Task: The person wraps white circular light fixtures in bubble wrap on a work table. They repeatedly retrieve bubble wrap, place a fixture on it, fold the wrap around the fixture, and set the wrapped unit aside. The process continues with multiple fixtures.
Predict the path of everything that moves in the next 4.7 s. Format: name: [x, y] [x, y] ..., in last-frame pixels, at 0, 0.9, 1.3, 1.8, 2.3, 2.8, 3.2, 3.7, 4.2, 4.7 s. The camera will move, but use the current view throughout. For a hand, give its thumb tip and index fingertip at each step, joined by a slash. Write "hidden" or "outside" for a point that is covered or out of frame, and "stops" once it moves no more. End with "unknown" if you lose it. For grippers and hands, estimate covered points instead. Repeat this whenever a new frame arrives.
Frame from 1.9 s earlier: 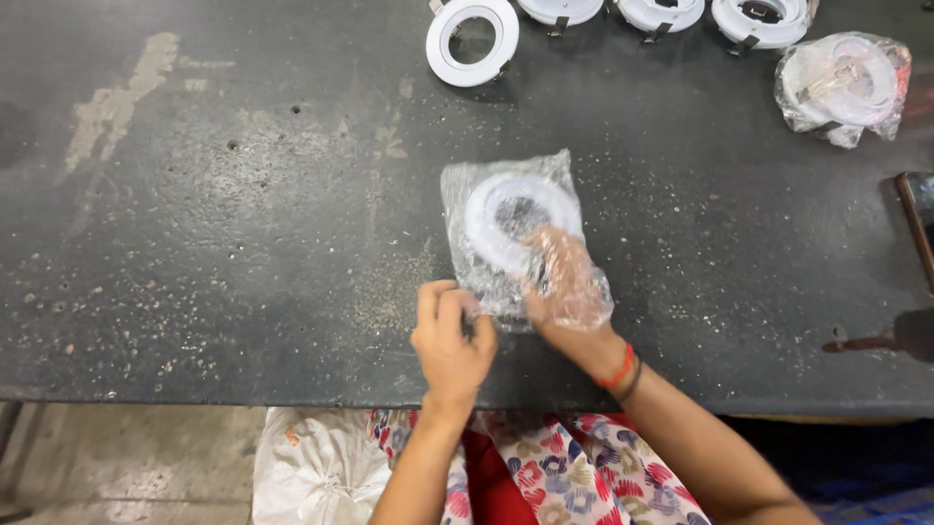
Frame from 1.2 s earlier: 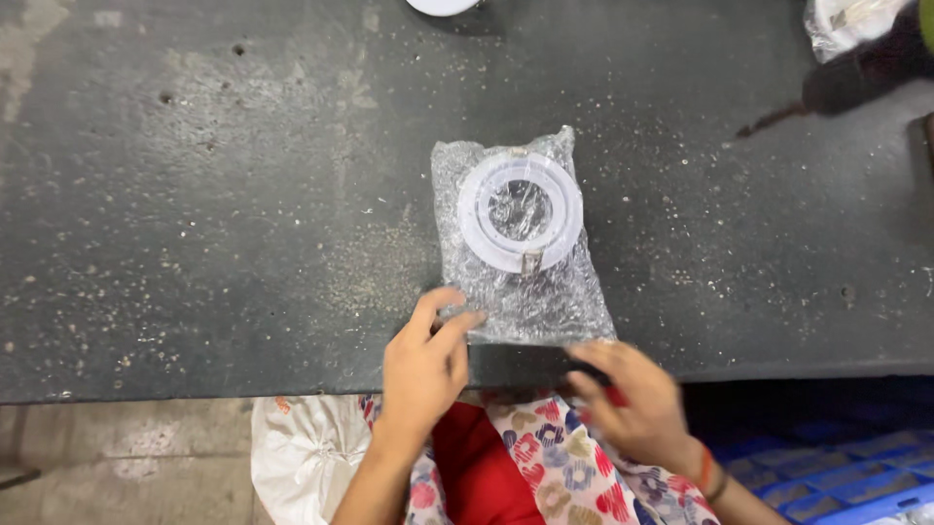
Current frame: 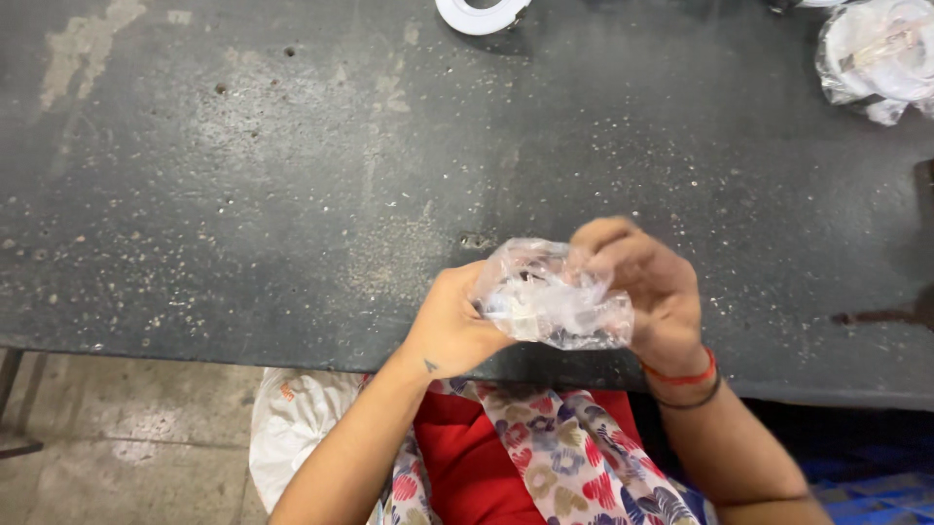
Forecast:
white ring light fixture: [534, 299] [569, 298] [566, 288] [613, 235] hidden hidden hidden hidden hidden [854, 163]
clear bubble wrap pouch: [552, 296] [576, 300] [576, 295] [614, 238] hidden hidden hidden hidden hidden [848, 159]
clear bubble wrap pouch: hidden hidden hidden hidden hidden hidden hidden hidden [281, 495] [502, 313]
left hand: [546, 325]/[547, 257] [556, 320]/[585, 250] [546, 290]/[572, 247] [505, 255]/[500, 222] [279, 457]/[284, 465] [376, 471]/[367, 474] [357, 449]/[344, 442] [351, 463]/[352, 465] [231, 472]/[225, 497] [466, 330]/[447, 306]
right hand: [606, 308]/[598, 276] [596, 288]/[612, 255] [598, 302]/[588, 291] [668, 213]/[700, 202] [575, 254]/[586, 231] [351, 356]/[329, 332] [328, 358]/[298, 326] [345, 359]/[314, 320] [642, 291]/[654, 246] [545, 292]/[542, 276]

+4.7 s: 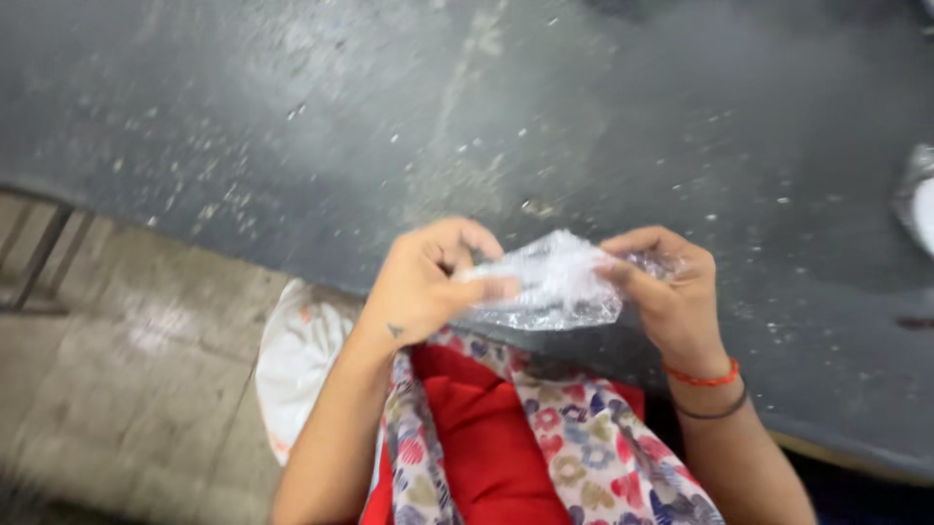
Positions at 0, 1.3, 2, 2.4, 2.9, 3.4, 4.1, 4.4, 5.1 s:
white ring light fixture: outside outside outside outside outside outside outside [671, 90] [613, 269]
clear bubble wrap pouch: [552, 281] [602, 126] [542, 177] [550, 195] [540, 212] [507, 145] [485, 108] [482, 99] [588, 162]
left hand: [516, 287]/[503, 261] [572, 280]/[571, 269] [521, 203]/[501, 151] [559, 204]/[551, 142] [507, 142]/[498, 89] [548, 147]/[531, 85] [528, 144]/[528, 119] [518, 134]/[534, 111] [612, 211]/[626, 196]
right hand: [597, 272]/[597, 256] [537, 37]/outside [508, 143]/[518, 90] [572, 262]/[584, 208] [529, 307]/[540, 243] [521, 305]/[522, 248] outside [699, 90]/[682, 54] [612, 341]/[575, 299]

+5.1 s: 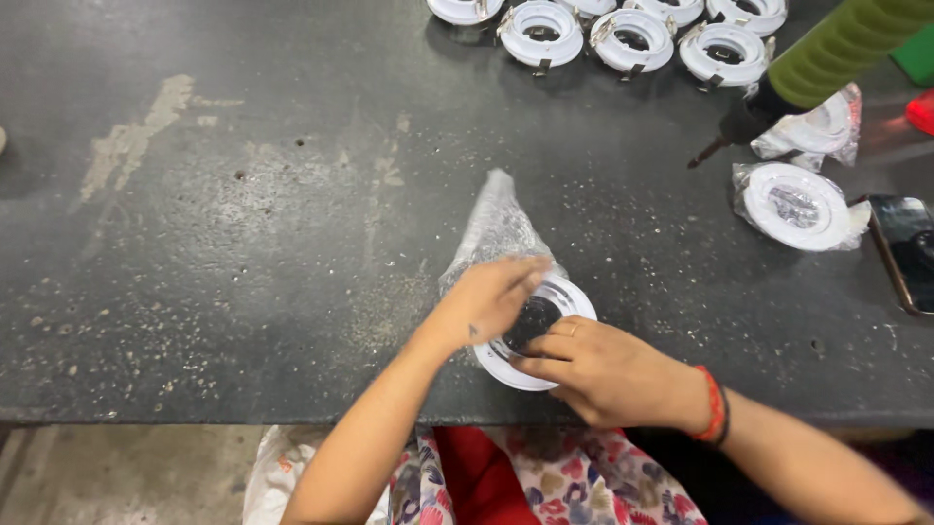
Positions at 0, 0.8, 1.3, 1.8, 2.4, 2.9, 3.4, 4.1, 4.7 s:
white ring light fixture: [534, 330] [509, 278] [533, 244] [527, 258] [541, 280] [564, 342] [547, 349] [564, 334] [545, 326]
clear bubble wrap pouch: [499, 245] [505, 249] [535, 266] [526, 283] [548, 280] [584, 344] [549, 350] [567, 334] [545, 326]
left hand: [531, 279]/[540, 263] [580, 336]/[601, 318] [488, 337]/[497, 319] [470, 372]/[495, 349] [573, 314]/[602, 256] [565, 342]/[566, 300] [539, 349]/[568, 296] [570, 392]/[590, 355] [524, 329]/[527, 305]
right hand: [568, 392]/[522, 365] [542, 352]/[522, 335] [532, 301]/[513, 273] [583, 437]/[585, 384] [568, 298]/[568, 281] [637, 340]/[633, 314] [562, 356]/[567, 308] [564, 328]/[585, 297] [549, 349]/[548, 304]

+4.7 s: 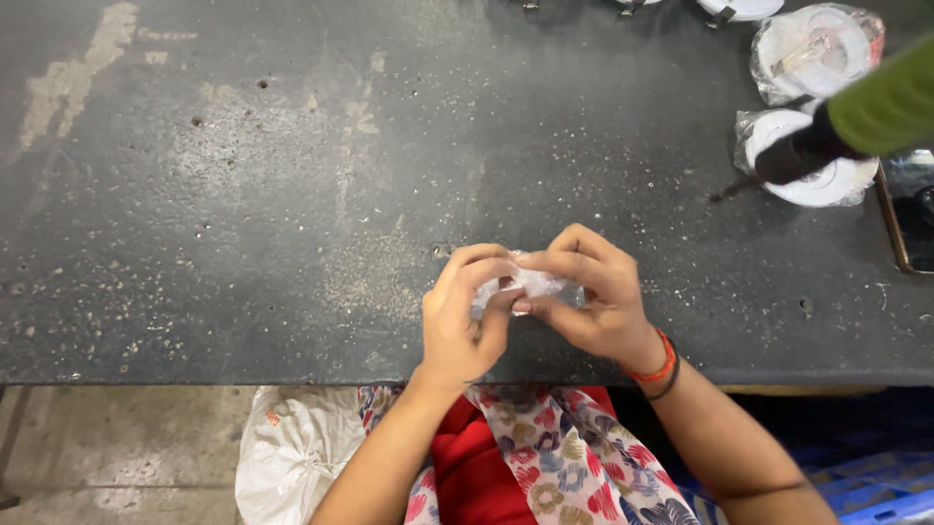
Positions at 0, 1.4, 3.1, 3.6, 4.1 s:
white ring light fixture: [525, 286] [754, 205] hidden hidden hidden
clear bubble wrap pouch: [525, 286] [755, 203] hidden hidden hidden
left hand: [503, 289]/[505, 264] [438, 288]/[422, 269] [282, 447]/[284, 445] [362, 484]/[361, 484] [334, 482]/[334, 484]
right hand: [529, 309]/[528, 264] [711, 266]/[755, 265] unknown

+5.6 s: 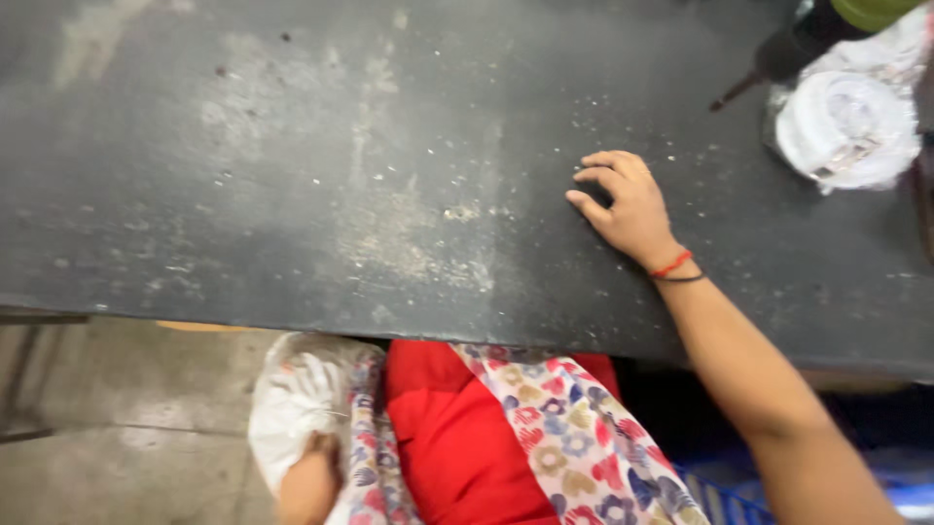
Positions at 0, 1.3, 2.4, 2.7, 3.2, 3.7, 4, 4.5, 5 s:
clear bubble wrap pouch: hidden [507, 206] [488, 161] [415, 214] [467, 177] [448, 175] [474, 142] [513, 145] [508, 199]
left hand: [333, 449]/[339, 429] [436, 231]/[420, 218] [483, 249]/[468, 236] [510, 267]/[506, 249] [539, 259]/[539, 258] [535, 234]/[549, 221] [565, 246]/[566, 225] [495, 263]/[492, 262] [500, 180]/[483, 124]
right hand: [574, 195]/[584, 179] [586, 157]/[558, 149] [511, 252]/[496, 211] [489, 255]/[472, 221] [419, 200]/[446, 166] [383, 172]/[429, 108] [407, 153]/[460, 84] [444, 109]/[469, 27] [492, 208]/[476, 158]

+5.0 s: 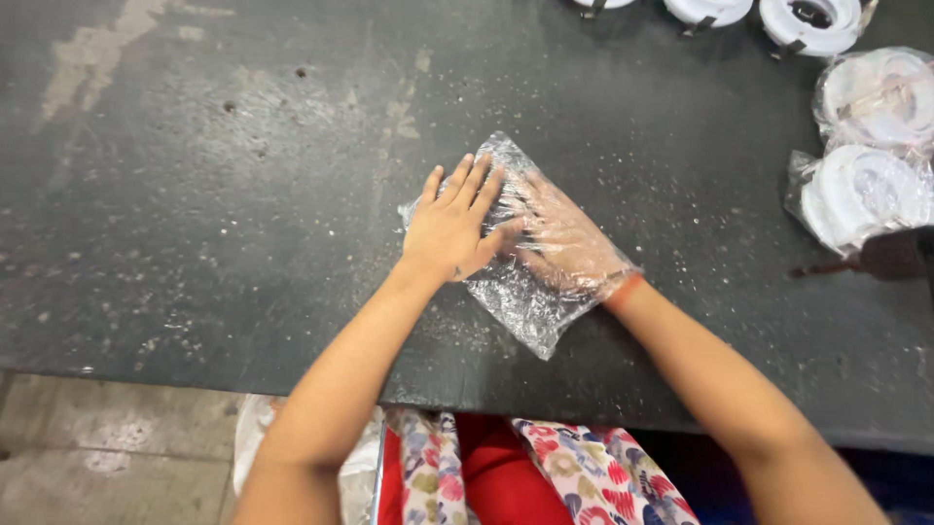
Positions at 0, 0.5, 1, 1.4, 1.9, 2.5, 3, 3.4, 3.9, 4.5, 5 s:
clear bubble wrap pouch: [521, 245] [485, 190] [466, 174] [473, 177] [438, 165] [459, 211] [536, 241] [508, 241] [504, 263] [600, 265] [566, 379]
white ring light fixture: [601, 3] [601, 3] outside outside [610, 91] [551, 306] [519, 229] [509, 216] [512, 238] [561, 279] [548, 367]
left hand: [514, 225]/[497, 166] [565, 262]/[555, 204] [534, 215]/[530, 193] [543, 222]/[547, 177] [492, 174]/[496, 150] [539, 240]/[547, 216] [536, 340]/[528, 299] [450, 333]/[465, 308] [420, 365]/[431, 334] [588, 328]/[572, 236] [547, 376]/[562, 313]
right hand: [505, 254]/[491, 203] [528, 279]/[527, 250] outside outside [572, 164]/[597, 111] [562, 375]/[541, 330] [514, 299]/[510, 252] [506, 293]/[517, 232] [603, 354]/[607, 311] [614, 262]/[611, 240] [629, 400]/[640, 367]

